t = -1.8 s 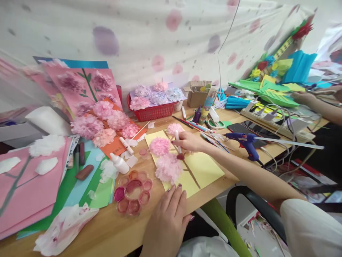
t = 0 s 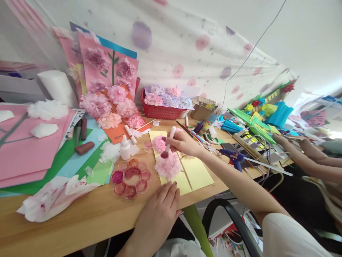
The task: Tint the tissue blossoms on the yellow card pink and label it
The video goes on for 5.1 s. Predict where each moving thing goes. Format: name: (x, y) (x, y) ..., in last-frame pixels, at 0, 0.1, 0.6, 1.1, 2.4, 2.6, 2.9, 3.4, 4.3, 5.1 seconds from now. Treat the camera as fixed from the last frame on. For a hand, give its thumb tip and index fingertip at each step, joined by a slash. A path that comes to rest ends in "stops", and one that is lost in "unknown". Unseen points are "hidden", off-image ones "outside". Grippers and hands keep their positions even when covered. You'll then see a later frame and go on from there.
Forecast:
white-handled makeup brush with dark pink bristles: (169, 142) (165, 142) (159, 147) (164, 161) (186, 176) (186, 180) (190, 181) (193, 177) (193, 166) (196, 172)
left hand: (180, 206)/(180, 191) (181, 206)/(180, 191) (183, 207)/(179, 191) (181, 209)/(178, 190) (175, 208)/(177, 198) stops
right hand: (162, 143)/(169, 150) (159, 144)/(166, 151) (154, 150)/(162, 156) (156, 165)/(163, 169) (186, 174)/(184, 176) (188, 173)/(186, 174) (186, 177)/(186, 179) (188, 175)/(188, 180) (188, 159)/(196, 166) (186, 156)/(190, 167)

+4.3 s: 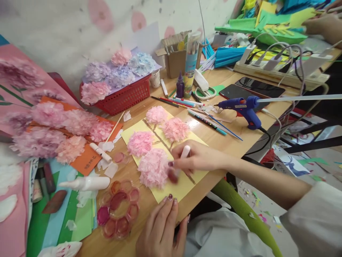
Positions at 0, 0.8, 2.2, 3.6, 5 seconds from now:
white-handled makeup brush with dark pink bristles: (180, 163) (185, 169) (146, 194) (160, 192) (136, 163)
right hand: (170, 155)/(184, 160) (163, 154)/(177, 164) (126, 198)/(149, 201) (149, 191)/(163, 194) (133, 163)/(142, 165)

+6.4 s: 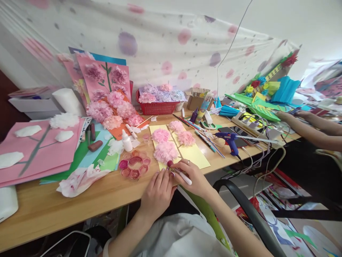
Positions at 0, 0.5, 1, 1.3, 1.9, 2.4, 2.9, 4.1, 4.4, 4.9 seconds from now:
white-handled makeup brush with dark pink bristles: (180, 173) (181, 170) (188, 157) (186, 157) (183, 153) (177, 137) (173, 136) (185, 132) (161, 135) (151, 135)
right hand: (175, 173)/(171, 170) (176, 166)/(177, 169) (179, 157)/(180, 160) (178, 156)/(178, 160) (177, 142)/(182, 150) (172, 134)/(175, 143) (167, 134)/(172, 141) (177, 128)/(185, 135) (154, 136)/(160, 139) (145, 135)/(151, 136)

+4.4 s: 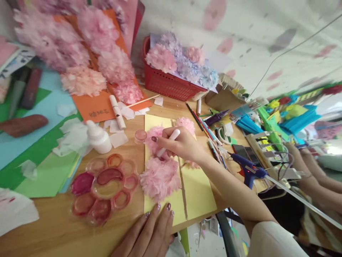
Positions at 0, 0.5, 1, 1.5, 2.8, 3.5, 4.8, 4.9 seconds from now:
white-handled makeup brush with dark pink bristles: (168, 143) (154, 151) (121, 176) (114, 172) (151, 166) (157, 143) (181, 229) (166, 213)
left hand: (168, 239)/(170, 215) (167, 241)/(170, 214) (164, 242)/(169, 216) (163, 243)/(168, 217) (163, 243)/(169, 218) (160, 250)/(171, 216) (174, 238)/(181, 222) (172, 238)/(181, 221)
right hand: (154, 139)/(164, 149) (140, 147)/(151, 149) (109, 181)/(112, 182) (102, 168)/(120, 176) (136, 142)/(156, 156) (147, 148)/(162, 159) (159, 215)/(173, 214) (149, 201)/(162, 199)

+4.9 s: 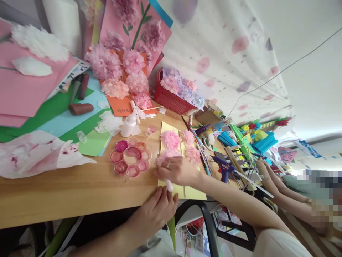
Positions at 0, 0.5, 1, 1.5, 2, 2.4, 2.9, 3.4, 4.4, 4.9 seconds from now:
white-handled makeup brush with dark pink bristles: (168, 183) (190, 154) (181, 174) (175, 167) (178, 154) (190, 148) (184, 146) (174, 154) (180, 154) (200, 145)
left hand: (169, 208)/(177, 195) (167, 209)/(176, 194) (164, 209)/(176, 194) (164, 208)/(176, 194) stops
right hand: (157, 173)/(164, 176) (181, 152)/(184, 162) (174, 163)/(177, 173) (169, 156)/(175, 167) (170, 150)/(174, 162) (182, 153)/(179, 155) (176, 154)/(172, 162) (172, 155)/(171, 160) (174, 157)/(175, 163) (193, 147)/(189, 151)

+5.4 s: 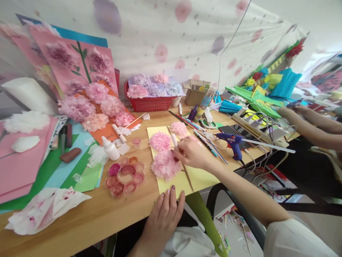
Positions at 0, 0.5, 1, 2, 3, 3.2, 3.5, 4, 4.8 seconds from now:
white-handled makeup brush with dark pink bristles: (175, 146) (185, 157) (179, 172) (183, 168) (180, 176) (178, 178) (194, 159) (201, 163) (160, 143)
left hand: (172, 209)/(181, 192) (174, 208)/(183, 192) (178, 196)/(177, 187) (176, 194)/(177, 188) stops
right hand: (171, 154)/(177, 161) (180, 163)/(181, 167) (172, 163)/(181, 174) (175, 163)/(179, 179) (172, 165)/(172, 174) (171, 168)/(171, 175) (187, 157)/(184, 160) (193, 157)/(190, 163) (149, 142)/(162, 155)

